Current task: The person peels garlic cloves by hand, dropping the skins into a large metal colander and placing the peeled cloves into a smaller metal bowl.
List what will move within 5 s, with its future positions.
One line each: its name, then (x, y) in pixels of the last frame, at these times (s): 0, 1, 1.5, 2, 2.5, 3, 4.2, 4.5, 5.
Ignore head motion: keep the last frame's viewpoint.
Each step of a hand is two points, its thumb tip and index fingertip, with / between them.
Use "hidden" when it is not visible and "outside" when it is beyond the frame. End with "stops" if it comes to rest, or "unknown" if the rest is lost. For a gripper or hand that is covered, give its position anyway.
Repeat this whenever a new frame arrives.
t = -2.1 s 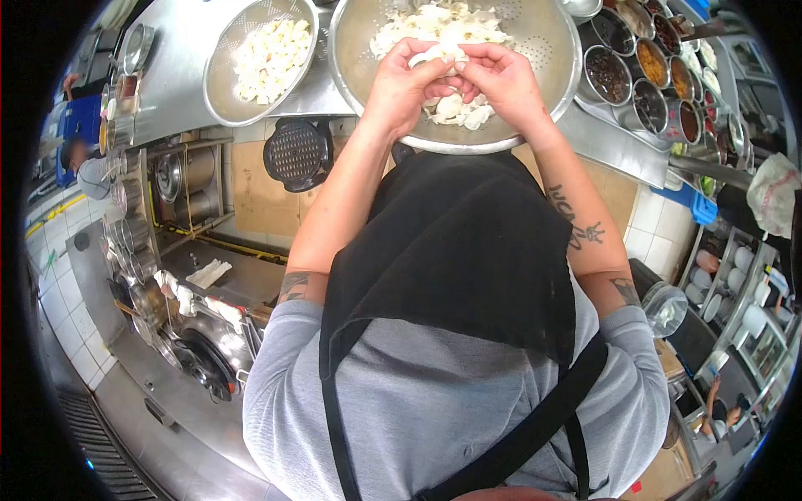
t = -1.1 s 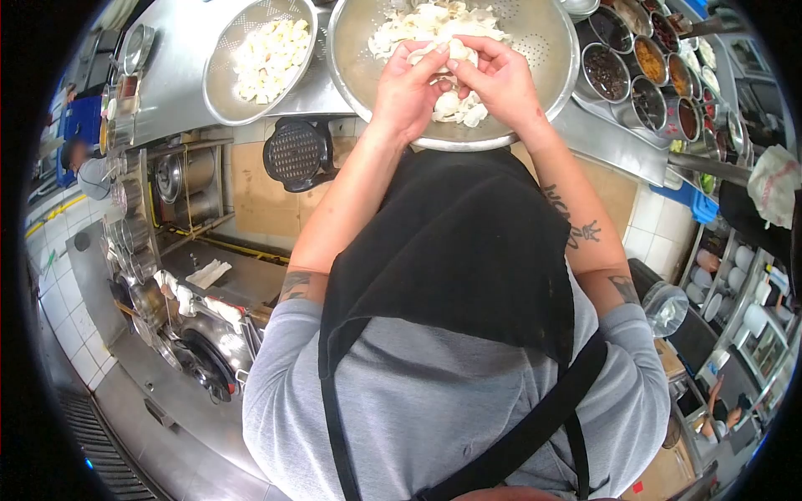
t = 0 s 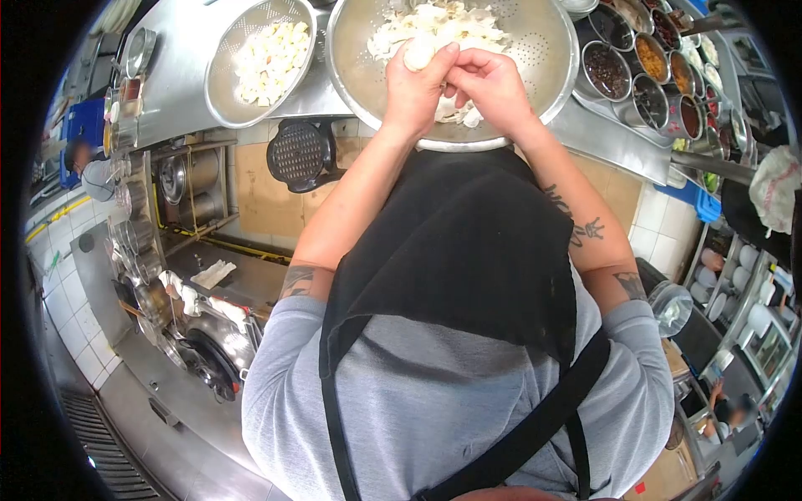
white garlic clove cluster: (420, 55) (471, 50) (493, 50) (468, 47) (456, 61) (459, 62) (457, 74) (461, 74) (448, 71)
left hand: (454, 49)/(448, 48) (458, 85)/(466, 89) (445, 76)/(455, 76) (449, 50)/(458, 47) (446, 42)/(464, 58) (448, 39)/(459, 50) (456, 49)/(457, 56) (457, 52)/(458, 58) (444, 45)/(455, 59)
right hand: (446, 69)/(439, 68) (452, 64)/(461, 55) (474, 47)/(472, 48) (458, 60)/(470, 41) (458, 59)/(457, 63) (460, 59)/(454, 63) (456, 69)/(441, 59) (455, 81)/(443, 60) (456, 76)/(439, 60)

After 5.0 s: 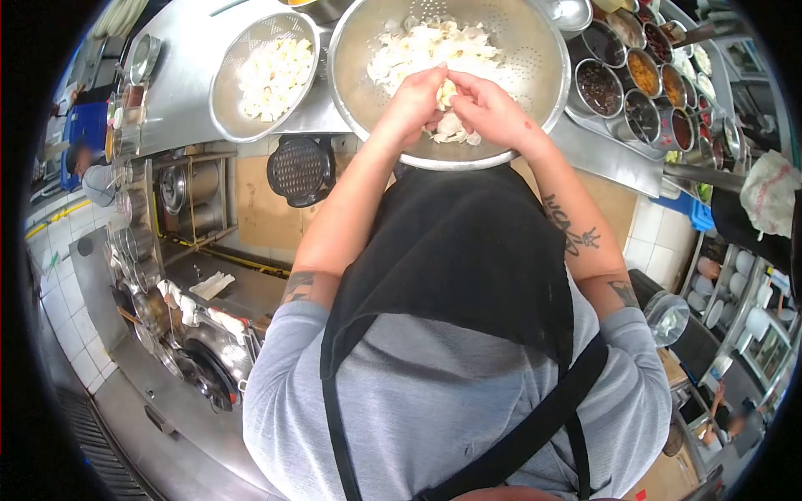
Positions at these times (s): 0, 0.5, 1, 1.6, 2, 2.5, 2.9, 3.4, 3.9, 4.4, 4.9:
white garlic clove cluster: (446, 93) (458, 93) (468, 78) (470, 82) (465, 91) (458, 86) (443, 86) (438, 94) (437, 88) (435, 81) (433, 74)
peeled garlic clove: hidden hidden hidden hidden hidden hidden (475, 89) (365, 44) hidden hidden hidden
left hand: (442, 67)/(453, 80) (451, 67)/(468, 77) (445, 63)/(464, 73) (455, 67)/(466, 80) (453, 82)/(456, 90) (450, 74)/(456, 81) (451, 67)/(451, 74) (447, 99)/(441, 88) (420, 70)/(411, 71) (458, 55)/(456, 63) (429, 53)/(444, 63)
right hand: (454, 99)/(438, 82) (454, 73)/(457, 75) (452, 72)/(461, 74) (468, 60)/(463, 75) (454, 99)/(457, 90) (462, 74)/(454, 73) (463, 60)/(460, 63) (341, 27)/(345, 39) (387, 22)/(394, 22) (469, 54)/(462, 68) (464, 58)/(450, 72)

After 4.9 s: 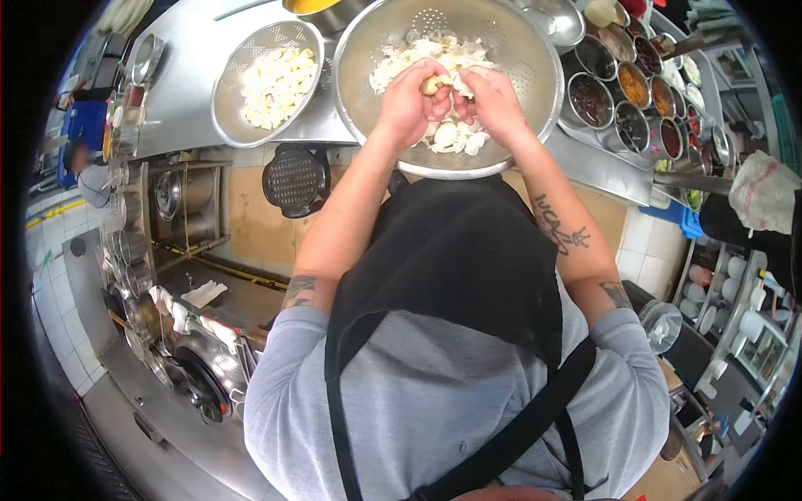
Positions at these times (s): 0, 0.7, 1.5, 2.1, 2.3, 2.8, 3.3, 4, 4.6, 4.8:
left hand: (432, 65)/(445, 75) (430, 72)/(439, 81) (387, 56)/(382, 43) (443, 90)/(439, 93) (441, 81)/(445, 85) (457, 83)/(452, 86) (439, 67)/(442, 61) (444, 78)/(457, 70) (439, 71)/(453, 70) (439, 67)/(449, 67)
right hand: (465, 71)/(451, 84) (464, 76)/(467, 93) (454, 142)/(440, 127) (463, 96)/(456, 72) (448, 97)/(452, 97) (456, 101)/(454, 111) (449, 95)/(454, 99) (480, 94)/(479, 91) (451, 72)/(448, 76) (451, 69)/(444, 71)

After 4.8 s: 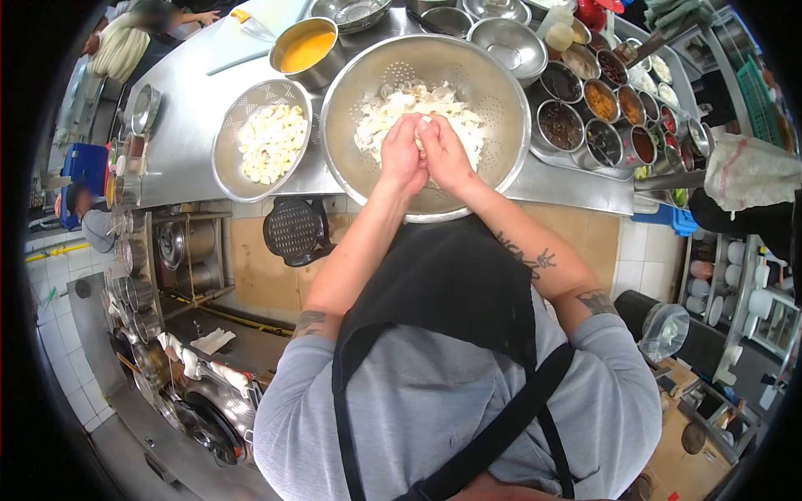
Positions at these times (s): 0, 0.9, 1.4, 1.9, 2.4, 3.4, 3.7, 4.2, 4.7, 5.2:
left hand: (415, 119)/(424, 117) (412, 125)/(433, 117) (414, 120)/(429, 121) (423, 124)/(433, 123) (425, 133)/(432, 126) (437, 149)/(426, 112) (436, 142)/(436, 126) (433, 146)/(427, 129) (423, 147)/(422, 144) (425, 143)/(424, 125)
right hand: (424, 120)/(419, 121) (419, 137)/(431, 124) (421, 144)/(427, 132) (449, 125)/(451, 118) (427, 132)/(434, 133) (429, 124)/(430, 135) (435, 119)/(440, 135) (434, 128)/(439, 124) (437, 129)/(435, 122) (433, 136)/(436, 135)

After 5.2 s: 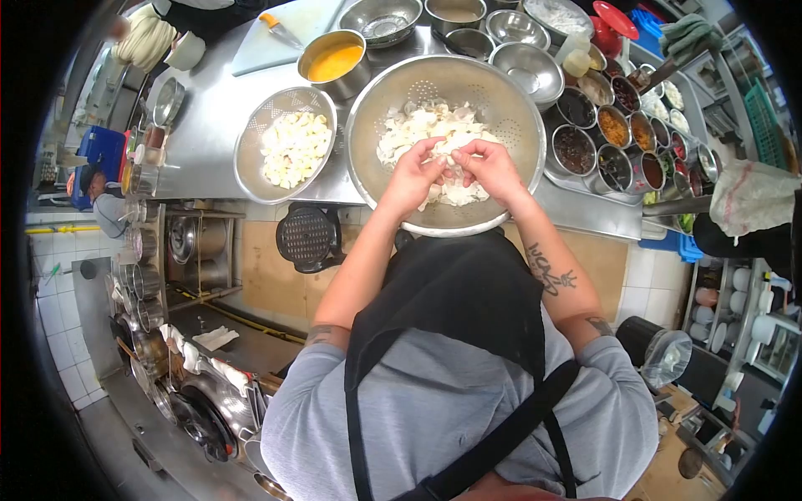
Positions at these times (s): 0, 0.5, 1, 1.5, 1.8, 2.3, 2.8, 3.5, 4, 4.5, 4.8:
left hand: (446, 160)/(446, 143) (450, 165)/(444, 161) (430, 146)/(440, 154) (434, 146)/(439, 149) (441, 151)/(443, 152) (448, 152)/(450, 150) (450, 156)/(451, 146) (441, 148)/(450, 151) (442, 145)/(455, 154) (438, 144)/(450, 149) (430, 140)/(447, 149)
right hand: (453, 154)/(456, 153) (450, 163)/(447, 158) (443, 158)/(437, 160) (447, 159)/(438, 160) (451, 164)/(444, 163) (455, 145)/(445, 155) (454, 140)/(450, 157) (450, 147)/(453, 150) (451, 146)/(454, 152) (447, 148)/(447, 145) (458, 141)/(450, 142)

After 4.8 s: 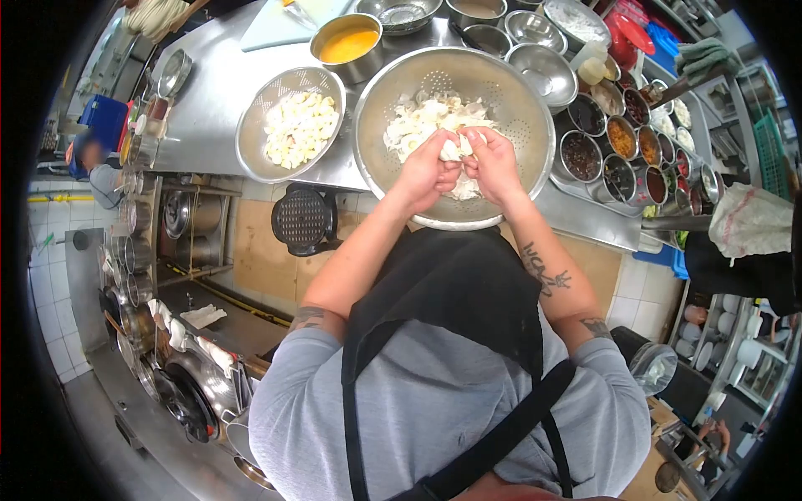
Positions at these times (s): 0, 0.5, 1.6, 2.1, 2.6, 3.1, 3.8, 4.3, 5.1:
white papery garlic bulb piece: (451, 149) (421, 147) (408, 145) (449, 141) (446, 147) (457, 144) (440, 144) (455, 141) (428, 139)
left hand: (441, 131)/(458, 142) (413, 128)/(430, 143) (408, 134)/(419, 138) (439, 127)/(451, 132) (445, 139)/(451, 151) (455, 149)/(461, 154) (448, 143)/(446, 138) (452, 139)/(452, 144) (426, 126)/(434, 132)
right hand: (469, 135)/(461, 136) (447, 132)/(438, 130) (391, 93)/(391, 93) (449, 149)/(449, 140) (446, 156)/(440, 140) (461, 140)/(463, 141) (482, 131)/(476, 156) (458, 137)/(462, 159) (459, 139)/(465, 168)

